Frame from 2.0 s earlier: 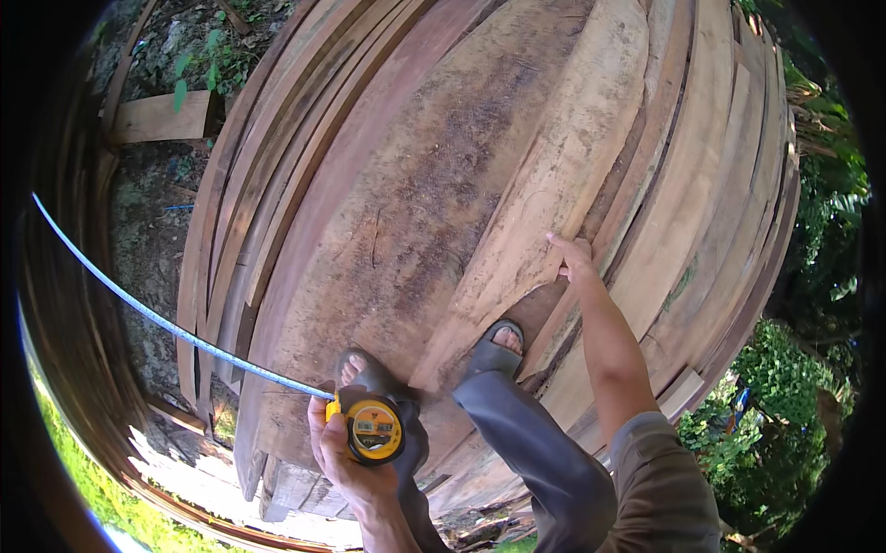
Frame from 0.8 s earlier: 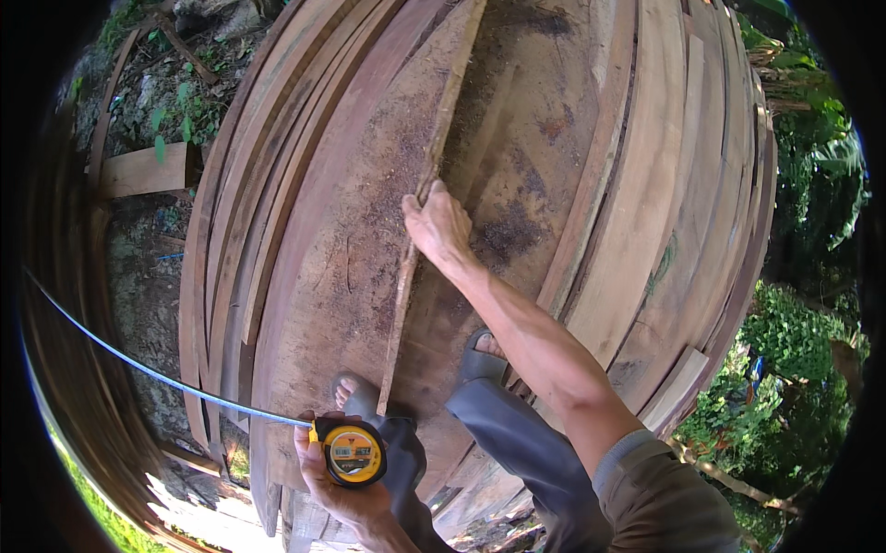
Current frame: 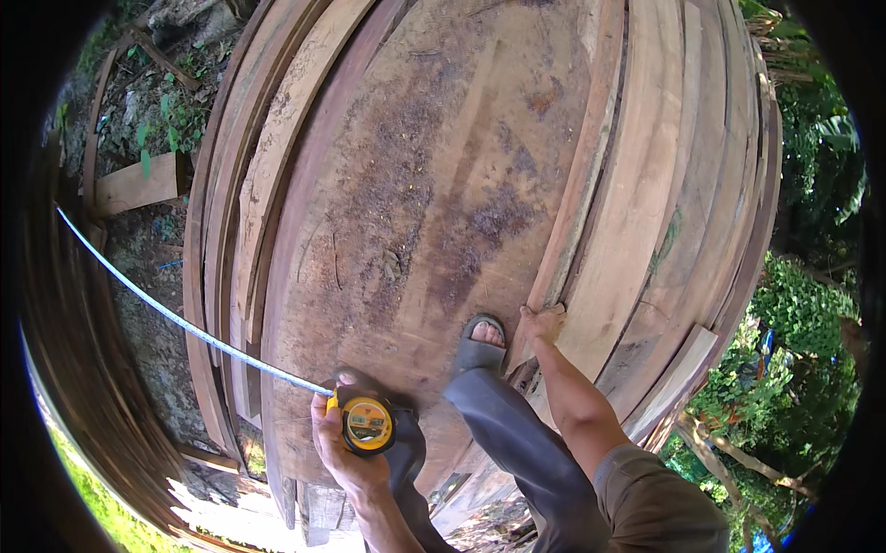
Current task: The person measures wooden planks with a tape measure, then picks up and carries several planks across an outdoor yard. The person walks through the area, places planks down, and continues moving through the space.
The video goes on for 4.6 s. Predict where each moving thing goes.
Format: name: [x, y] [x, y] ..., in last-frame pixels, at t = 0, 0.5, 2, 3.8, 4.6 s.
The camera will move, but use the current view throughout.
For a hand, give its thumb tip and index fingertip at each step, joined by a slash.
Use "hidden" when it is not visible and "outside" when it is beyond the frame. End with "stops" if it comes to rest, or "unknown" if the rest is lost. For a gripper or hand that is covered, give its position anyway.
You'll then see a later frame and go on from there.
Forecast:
yellow and black tape measure: [365, 423] [357, 446] outside [766, 38] [535, 138]
pale speckled irregular board: [581, 166] [617, 159] outside stops
long smooth light plank: [634, 200] [634, 200] [634, 200] [634, 200] [542, 100]
left hand: [328, 413]/[334, 391] [324, 433]/[331, 412] outside outside outside/[594, 1]
right hand: [521, 308]/[559, 308] [562, 329]/[580, 315] [660, 497]/[658, 420] [765, 49]/[744, 50] [537, 161]/[522, 154]

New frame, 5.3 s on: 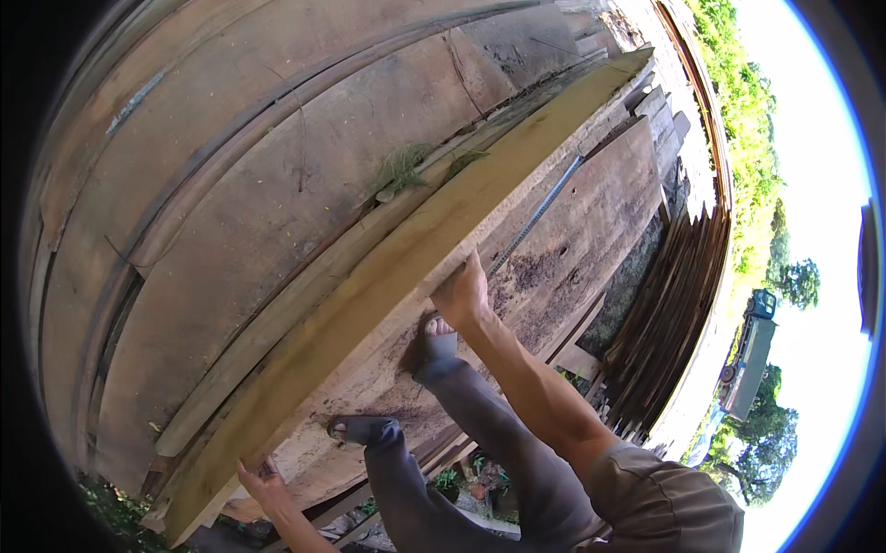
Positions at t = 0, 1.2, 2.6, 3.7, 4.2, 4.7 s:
long smooth light plank: [374, 297] [286, 320] [223, 209] stops
long tan plank with dark stains: [222, 485] [222, 485] [323, 358] [403, 350] [193, 188] [113, 205]
left hand: [231, 458]/[242, 452] [267, 391]/[285, 373] [293, 410]/[306, 401] [270, 502]/[269, 482] [112, 498]/[100, 456] [335, 429]/[314, 433]
right hand: [468, 248]/[442, 238] [411, 214]/[408, 225] [457, 241]/[470, 244] [470, 314]/[451, 307] outside [463, 345]/[477, 322]

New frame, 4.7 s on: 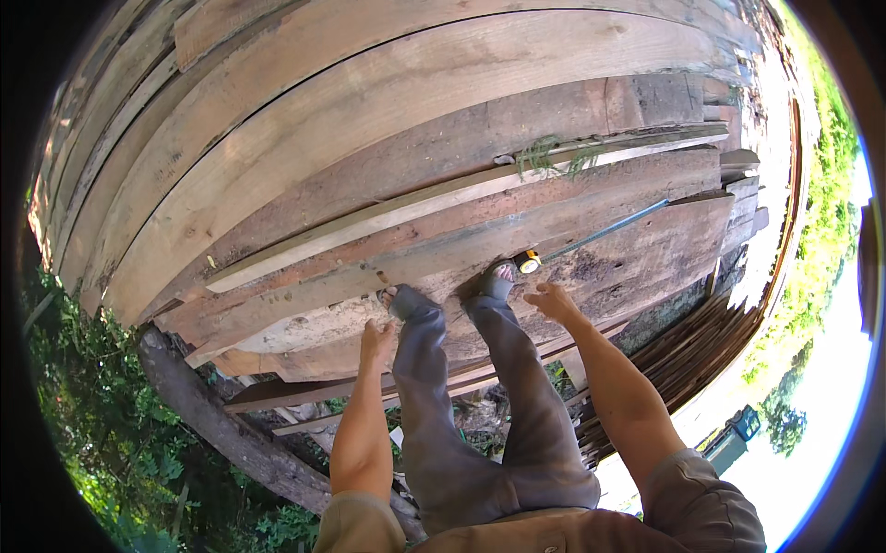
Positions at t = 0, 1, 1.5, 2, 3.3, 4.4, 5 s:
narrow pale wooden strip: [436, 200] [473, 235] [733, 296] hidden hidden hidden hidden
long grey-brown plank: [443, 253] [443, 253] [443, 253] [443, 253] [433, 261] [495, 300] [230, 16]
left hand: [391, 318]/[367, 315] [346, 320]/[352, 315] [292, 388]/[263, 365] [393, 273]/[379, 266] [344, 299]/[360, 300] [273, 403]/[276, 382] [425, 357]/[410, 351]
right hand: [525, 297]/[539, 286] [556, 212]/[547, 223] [565, 251]/[549, 255] [531, 214]/[539, 198] [535, 234]/[527, 248] [564, 291]/[554, 274] [525, 326]/[527, 321]

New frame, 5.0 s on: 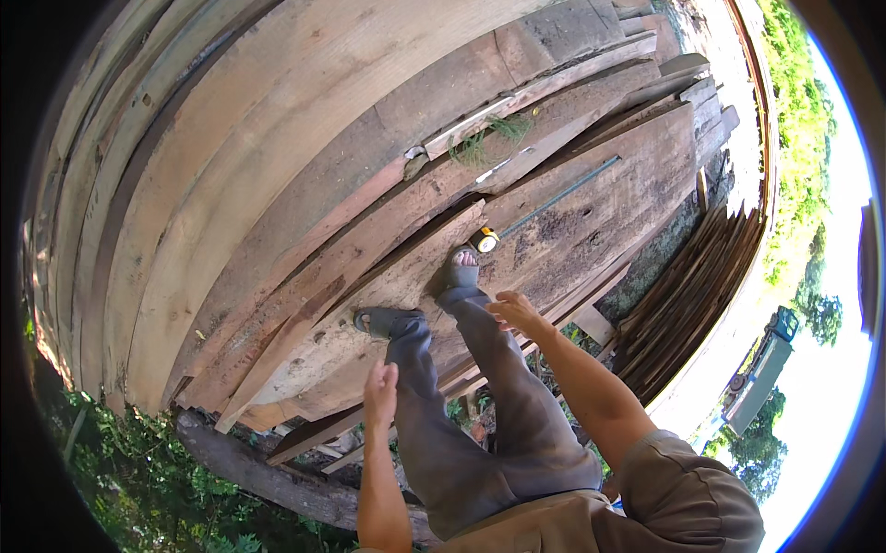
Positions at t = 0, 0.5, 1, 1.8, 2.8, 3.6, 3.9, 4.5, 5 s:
yellow and black tape measure: [485, 241] [485, 241] [485, 241] [485, 241] [485, 241] [485, 241] [485, 241] [492, 273] [591, 384]
pale speckled irregular board: [353, 318] [353, 318] [332, 338] [347, 417] [382, 409] [188, 5] [188, 5] [188, 5] hidden
left hand: [393, 367]/[383, 363] [430, 412]/[420, 409] [449, 410]/[439, 408] [362, 410]/[367, 389] [360, 521]/[348, 495] [426, 395]/[406, 381] [409, 401]/[393, 383] [401, 380]/[389, 369] [386, 310]/[374, 306]
right hand: [489, 308]/[493, 301] [471, 247]/[465, 219] [475, 216]/[472, 206] [494, 390]/[517, 377] [795, 302]/[810, 307] [545, 360]/[557, 350] [529, 279]/[552, 273] [476, 282]/[494, 272] [577, 395]/[578, 377]

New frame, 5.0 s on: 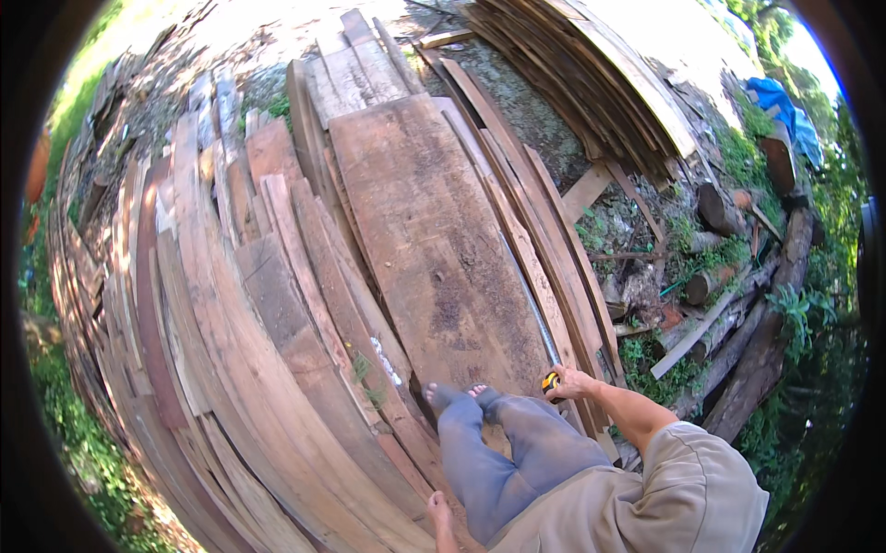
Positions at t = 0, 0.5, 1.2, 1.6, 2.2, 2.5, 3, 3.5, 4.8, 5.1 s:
yellow and black tape measure: [551, 383] [586, 371] [642, 292] [629, 254] [648, 211] [665, 184] [676, 120] hidden hidden hidden
left hand: [440, 494]/[441, 493] [388, 406]/[395, 408] [423, 289]/[419, 299] [426, 254]/[421, 265] [516, 228]/[509, 236] [533, 214]/[527, 223] [542, 164]/[535, 172] [635, 239]/[637, 244] [589, 279]/[589, 275] [596, 276]/[598, 270]
right hand: [549, 405]/[550, 377] [576, 379]/[586, 369] [630, 296]/[639, 295] [619, 260]/[631, 257] [638, 216]/[647, 210] [656, 186]/[665, 187] [673, 123]/[677, 120] [647, 104]/[652, 101] [516, 163]/[514, 166] [501, 192]/[504, 197]

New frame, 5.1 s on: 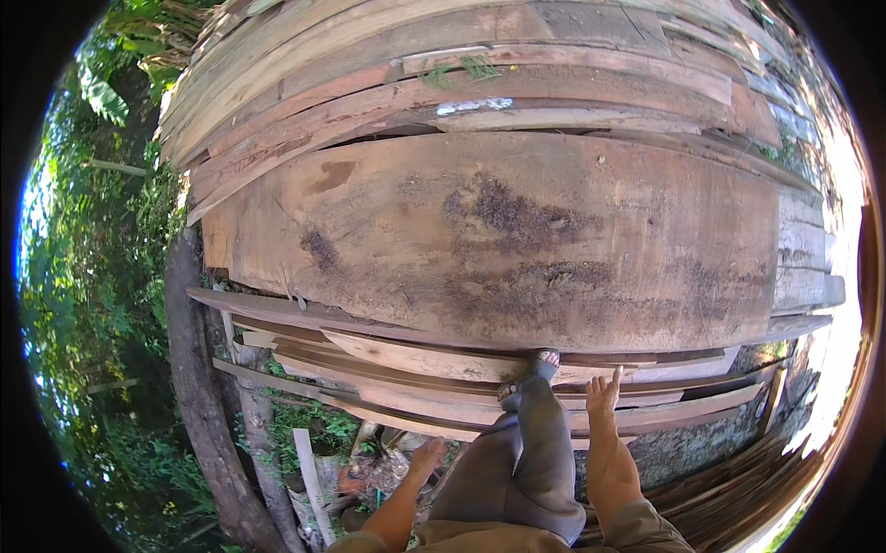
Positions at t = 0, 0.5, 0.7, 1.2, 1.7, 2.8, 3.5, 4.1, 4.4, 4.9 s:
wide dirt-stained wooden slab: [498, 242] [506, 237] [497, 241] [468, 249] [469, 250] [495, 247] [432, 234] [399, 183] [390, 144] [404, 120]
left hand: [439, 441]/[445, 449] [482, 423]/[467, 420] [486, 425]/[469, 416] [456, 337]/[465, 343] [458, 327]/[472, 322] [452, 329]/[465, 322] [441, 319]/[454, 316] [449, 169]/[459, 181] [465, 109]/[461, 125] [457, 65]/[460, 84]
right hand: [623, 374]/[609, 378] [602, 344]/[585, 346] [602, 339]/[589, 331] [597, 330]/[588, 321] [598, 329]/[591, 321] [589, 339]/[578, 330] [618, 328]/[606, 324] [658, 163]/[652, 168] [657, 91]/[646, 100] [568, 94]/[561, 46]

